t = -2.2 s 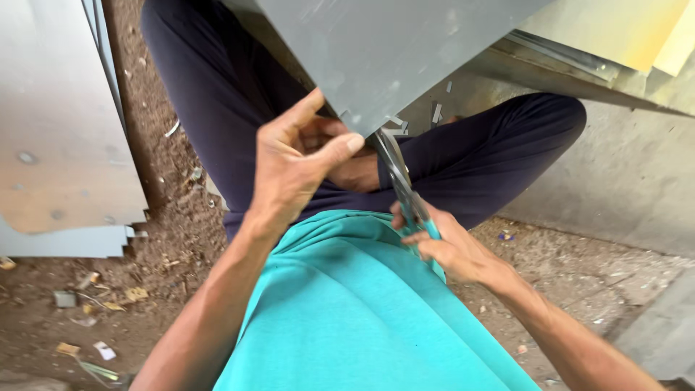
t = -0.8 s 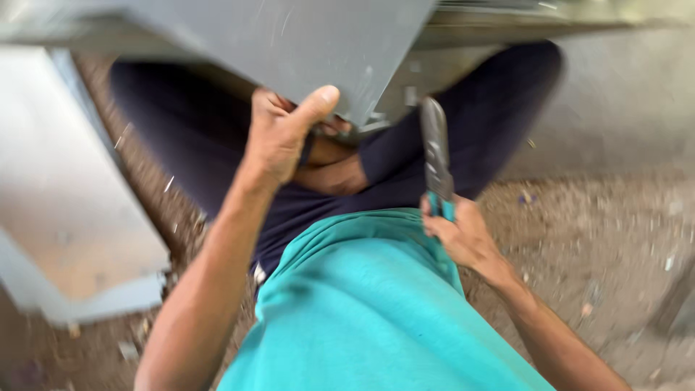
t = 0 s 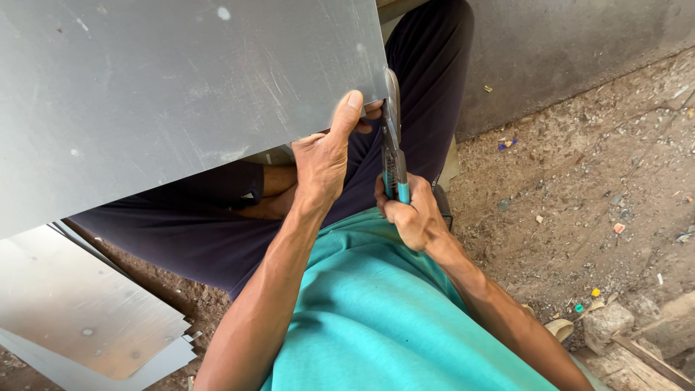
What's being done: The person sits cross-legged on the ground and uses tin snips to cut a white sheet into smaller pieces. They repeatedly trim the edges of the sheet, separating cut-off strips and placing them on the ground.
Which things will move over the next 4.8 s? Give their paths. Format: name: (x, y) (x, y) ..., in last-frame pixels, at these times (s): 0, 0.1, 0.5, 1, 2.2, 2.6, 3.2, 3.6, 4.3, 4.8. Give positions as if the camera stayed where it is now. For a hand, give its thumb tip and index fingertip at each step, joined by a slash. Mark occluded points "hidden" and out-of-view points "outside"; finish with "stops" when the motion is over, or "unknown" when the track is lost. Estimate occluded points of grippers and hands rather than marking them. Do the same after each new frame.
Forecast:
tin snips with teal handles: (393, 144) (390, 143) (383, 165) (370, 162) (257, 204) (266, 194) (348, 153) (332, 152) (325, 146) (292, 169)
gray metal sheet with white spots: (185, 81) (178, 81) (116, 72) (74, 84) (124, 131) (164, 107) (175, 126) (164, 145) (168, 147) (86, 165)
left hand: (356, 97)/(364, 94) (355, 99)/(363, 96) (320, 108)/(306, 108) (282, 118)/(304, 110) (148, 226)/(151, 218) (85, 185)/(133, 223) (268, 123)/(281, 110) (269, 126)/(272, 115) (272, 132)/(280, 133) (119, 186)/(136, 182)
right hand: (389, 206)/(380, 199) (383, 202)/(381, 200) (403, 206)/(400, 198) (384, 216)/(383, 211) (298, 252)/(286, 236) (308, 235)/(310, 232) (360, 221)/(340, 187) (344, 222)/(325, 185) (342, 210)/(333, 196) (348, 199)/(347, 190)

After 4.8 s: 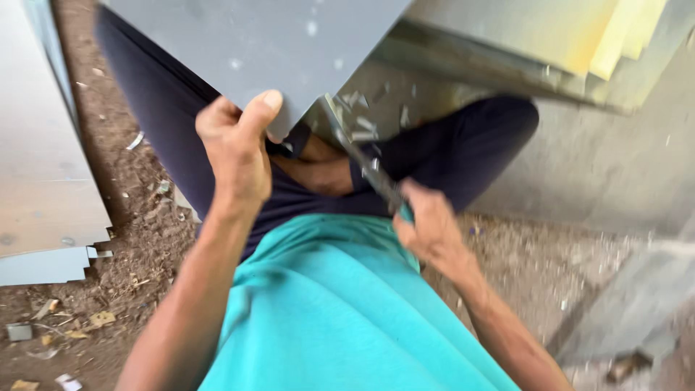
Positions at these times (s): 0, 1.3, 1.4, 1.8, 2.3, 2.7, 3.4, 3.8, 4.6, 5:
tin snips with teal handles: (367, 163) (354, 161) (353, 159) (363, 161) (353, 160) (362, 157) (417, 192) (439, 187) (436, 180) (430, 175)
gray metal sheet with white spots: (266, 43) (223, 96) (223, 97) (230, 94) (231, 88) (247, 76) (295, 24) (389, 43) (405, 50) (392, 58)
left hand: (282, 81)/(283, 88) (262, 156)/(228, 109) (264, 156)/(230, 110) (275, 152)/(248, 105) (292, 133)/(266, 91) (303, 138)/(278, 99) (314, 104)/(308, 90) (396, 130)/(404, 135) (436, 119)/(439, 117) (431, 120)/(432, 115)
right hand: (402, 214)/(403, 207) (390, 215)/(367, 192) (391, 209)/(372, 193) (388, 219)/(373, 199) (368, 226)/(350, 195) (375, 215)/(371, 207) (411, 247)/(399, 236) (420, 242)/(414, 212) (416, 229)/(412, 211) (415, 224)/(411, 224)

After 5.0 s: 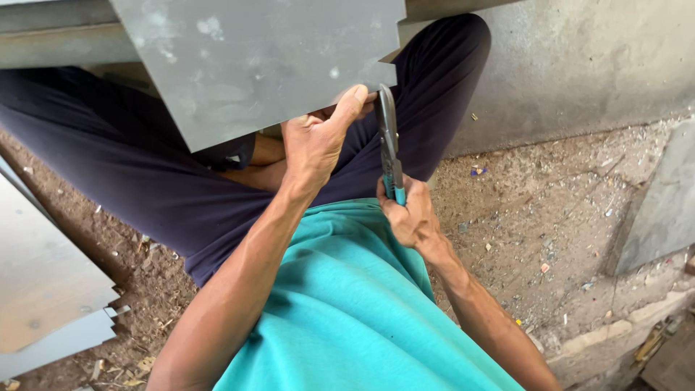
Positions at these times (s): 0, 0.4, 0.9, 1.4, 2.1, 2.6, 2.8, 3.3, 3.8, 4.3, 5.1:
tin snips with teal handles: (390, 147) (361, 182) (287, 186) (375, 164) (200, 282) (308, 213) (321, 205) (282, 185) (276, 175) (377, 183) (301, 178)
gray metal sheet with white spots: (261, 54) (293, 49) (333, 36) outside (25, 276) outside stops
plain gray metal sheet: outside outside outside outside outside outside outside outside (263, 5) outside (254, 65)
left hand: (358, 94)/(360, 87) (198, 163)/(191, 152) (216, 166)/(179, 172) (309, 156)/(283, 127) outside (13, 189)/outside (1, 196)/(6, 194) (138, 234)/(138, 215) (146, 225)/(126, 221) (26, 110)/(110, 152) (173, 184)/(185, 166)
right hand: (389, 203)/(386, 204) (379, 242)/(359, 219) (324, 241)/(309, 229) (386, 211)/(379, 210) (259, 303)/(255, 306) (350, 253)/(344, 251) (358, 246)/(351, 243) (339, 229)/(312, 213) (336, 192)/(330, 185) (425, 209)/(421, 203) (342, 225)/(326, 212)

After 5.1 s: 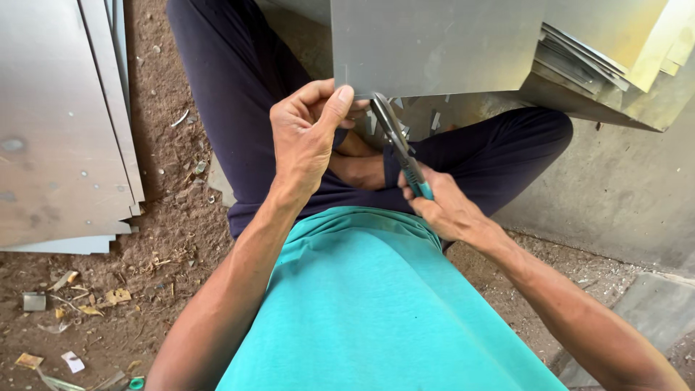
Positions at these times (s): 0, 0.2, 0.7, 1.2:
tin snips with teal handles: (401, 149) (404, 146) (454, 170) (473, 163)
plain gray metal sheet: (434, 41) (433, 46) (418, 25) (408, 14)
left hand: (348, 88)/(356, 82) (346, 88)/(352, 86) (414, 54)/(392, 100) (504, 94)/(502, 94)
right hand: (416, 202)/(404, 187) (422, 194)/(417, 191) (445, 223)/(434, 200) (449, 211)/(443, 199)

